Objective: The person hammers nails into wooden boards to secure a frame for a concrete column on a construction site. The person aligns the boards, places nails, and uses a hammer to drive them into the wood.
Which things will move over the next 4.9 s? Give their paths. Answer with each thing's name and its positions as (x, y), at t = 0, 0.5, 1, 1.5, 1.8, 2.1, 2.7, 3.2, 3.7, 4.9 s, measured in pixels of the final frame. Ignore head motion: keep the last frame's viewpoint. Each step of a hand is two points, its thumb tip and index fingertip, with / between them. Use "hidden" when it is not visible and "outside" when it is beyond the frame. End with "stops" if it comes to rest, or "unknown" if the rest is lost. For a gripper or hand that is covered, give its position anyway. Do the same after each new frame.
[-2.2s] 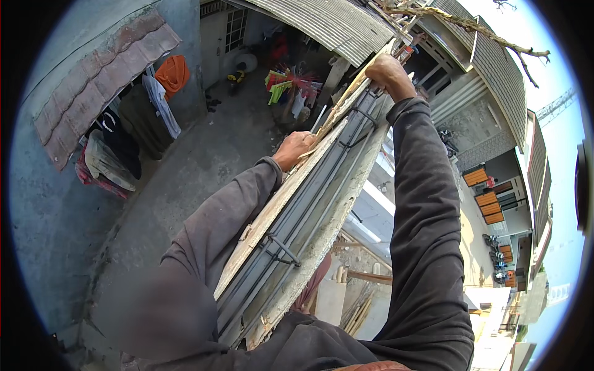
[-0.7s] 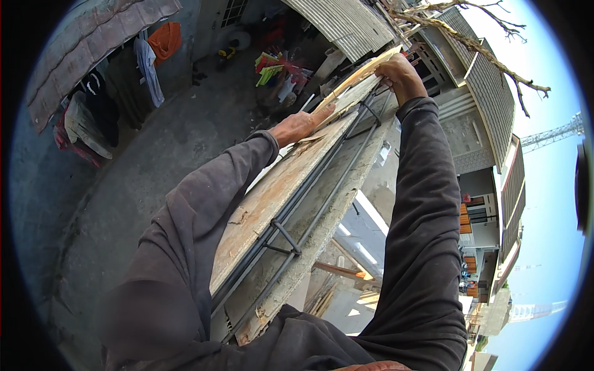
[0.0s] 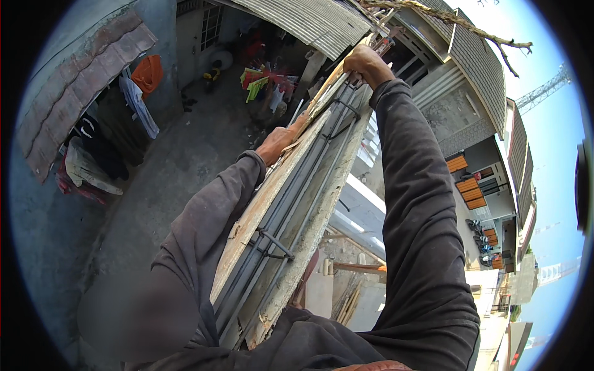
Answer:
claw hammer with wooden handle: hidden hidden hidden (404, 134) (398, 127) (397, 124) (384, 120) (374, 116) (407, 93) (382, 118)
small plywood board: (329, 86) (331, 88) (329, 83) (332, 89) (334, 83) (331, 82) (337, 85) (351, 71) stops
left hand: (306, 121)/(297, 135) (302, 116)/(308, 116) (300, 106)/(308, 121) (298, 110)/(306, 127) (284, 65)/(297, 107) (332, 92)/(327, 104) (332, 115)/(317, 119) (319, 110)/(308, 111) (317, 106)/(304, 108) (320, 112)/(311, 111)
right hand: (350, 64)/(352, 67) (349, 67)/(347, 70) (347, 62)/(345, 66) (351, 65)/(353, 62) (344, 60)/(344, 55) (342, 59)/(344, 55) (349, 64)/(348, 60) (376, 57)/(380, 57) (488, 97)/(489, 91) (385, 144)/(389, 128)

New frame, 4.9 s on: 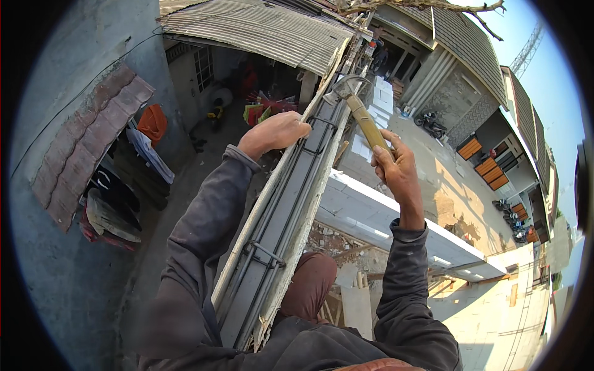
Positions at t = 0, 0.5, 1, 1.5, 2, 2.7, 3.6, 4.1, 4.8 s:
claw hammer with wooden handle: (364, 121) (364, 76) (362, 82) (359, 71) (314, 80) (306, 92) (291, 100) (287, 99) (292, 95)
small plywood board: (323, 88) (321, 87) (320, 85) (308, 95) (303, 102) (309, 104) (312, 113) stops
left hand: (304, 130)/(297, 131) (304, 129)/(297, 131) (305, 129)/(297, 130) (313, 136)/(304, 136) (323, 127)/(313, 138) (318, 137)/(310, 142) (312, 143)/(304, 148) (314, 140)/(306, 143) (313, 145)/(310, 147)
right hand: (373, 146)/(375, 129) (371, 97)/(376, 81) (373, 99)/(376, 83) (375, 87)/(373, 73) (338, 88)/(332, 77) (328, 87)/(316, 82) (304, 96)/(299, 94) (299, 96)/(296, 93) (306, 93)/(306, 91)

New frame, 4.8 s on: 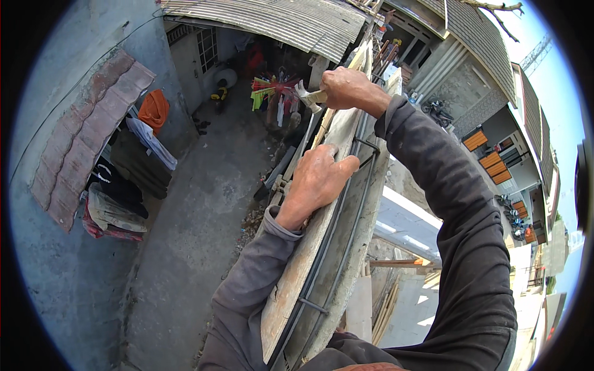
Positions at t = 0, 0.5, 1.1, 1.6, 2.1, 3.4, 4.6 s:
claw hammer with wooden handle: (317, 96) (315, 101) (315, 116) (309, 109) (300, 100) (320, 102) hidden
small plywood board: (343, 121) (344, 122) (341, 127) (341, 125) (340, 126) (325, 158) (326, 158)
left hand: (345, 162)/(340, 162) (348, 161)/(337, 162) (344, 161)/(334, 161) (347, 161)/(336, 161) (347, 160)/(335, 159) (325, 113)/(335, 144) (317, 99)/(327, 129)
right hand: (334, 96)/(333, 92) (329, 99)/(326, 95) (327, 110)/(322, 103) (326, 106)/(321, 101) (319, 103)/(316, 98) (333, 95)/(325, 89) (331, 92)/(326, 82)

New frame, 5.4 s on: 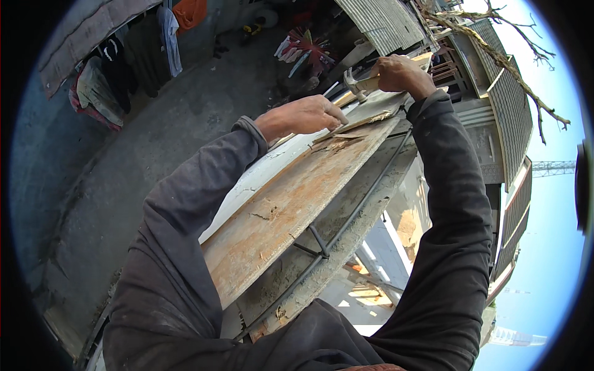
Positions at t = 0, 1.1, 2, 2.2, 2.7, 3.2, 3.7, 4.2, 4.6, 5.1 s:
claw hammer with wooden handle: (367, 84) (383, 81) (363, 94) (365, 92) (364, 91) (362, 90) (360, 90) (358, 84) (339, 71) (344, 88)
left hand: (338, 125)/(343, 121) (390, 106)/(378, 111) (338, 107)/(328, 111) (338, 114)/(324, 123) (342, 117)/(325, 124) (333, 116)/(320, 122) (337, 123)/(318, 138) (324, 130)/(318, 137) stops
right hand: (382, 78)/(381, 74) (406, 83)/(390, 75) (392, 89)/(382, 77) (391, 91)/(382, 77) (391, 94)/(396, 87) (393, 94)/(395, 85) (393, 95)/(393, 87) (385, 84)/(373, 67) (358, 70)/(349, 61) (359, 78)/(355, 71)

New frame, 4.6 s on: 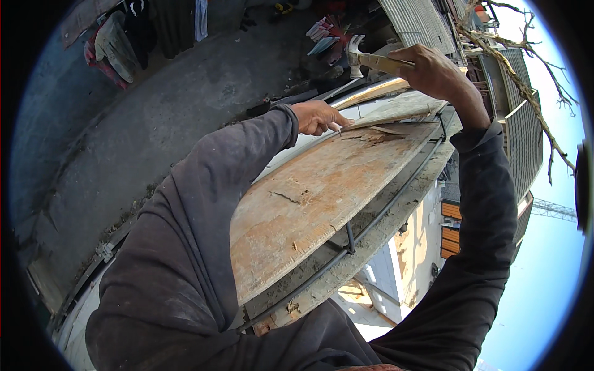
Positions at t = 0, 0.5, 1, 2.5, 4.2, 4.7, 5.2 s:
claw hammer with wooden handle: (381, 63) (382, 82) (379, 67) (432, 252) hidden hidden (334, 223)
left hand: (353, 120)/(344, 127) (350, 122)/(340, 128) (350, 121)/(342, 127) (546, 178)/(485, 185) unknown
right hand: (401, 67)/(392, 56) (399, 75)/(396, 67) (401, 72)/(392, 64) (395, 290)/(433, 257) (205, 271)/(193, 261) (231, 255)/(231, 250) (258, 246)/(256, 239)

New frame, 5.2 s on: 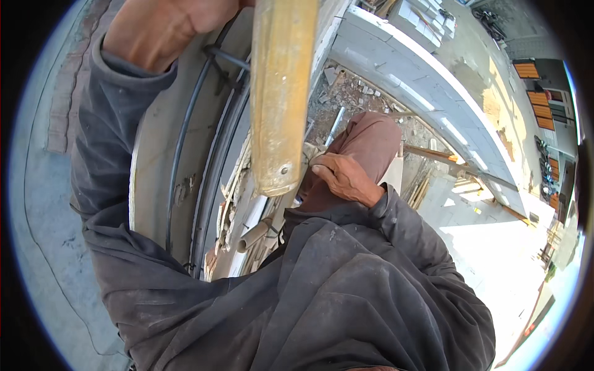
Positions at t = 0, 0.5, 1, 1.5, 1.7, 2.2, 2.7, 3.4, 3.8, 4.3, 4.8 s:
claw hammer with wooden handle: (283, 74) (142, 56) (116, 26) hidden hidden (168, 4) (184, 0) outside (178, 5) (129, 4) outside
right hand: (321, 167)/(317, 161) (403, 161)/(402, 157) (354, 165)/(353, 165) (326, 154)/(325, 149) (326, 152)/(325, 149) (325, 152)/(325, 152) (325, 152)/(325, 152) (325, 156)/(325, 152) (323, 156)/(324, 154) (313, 151)/(314, 155) (348, 150)/(347, 153)

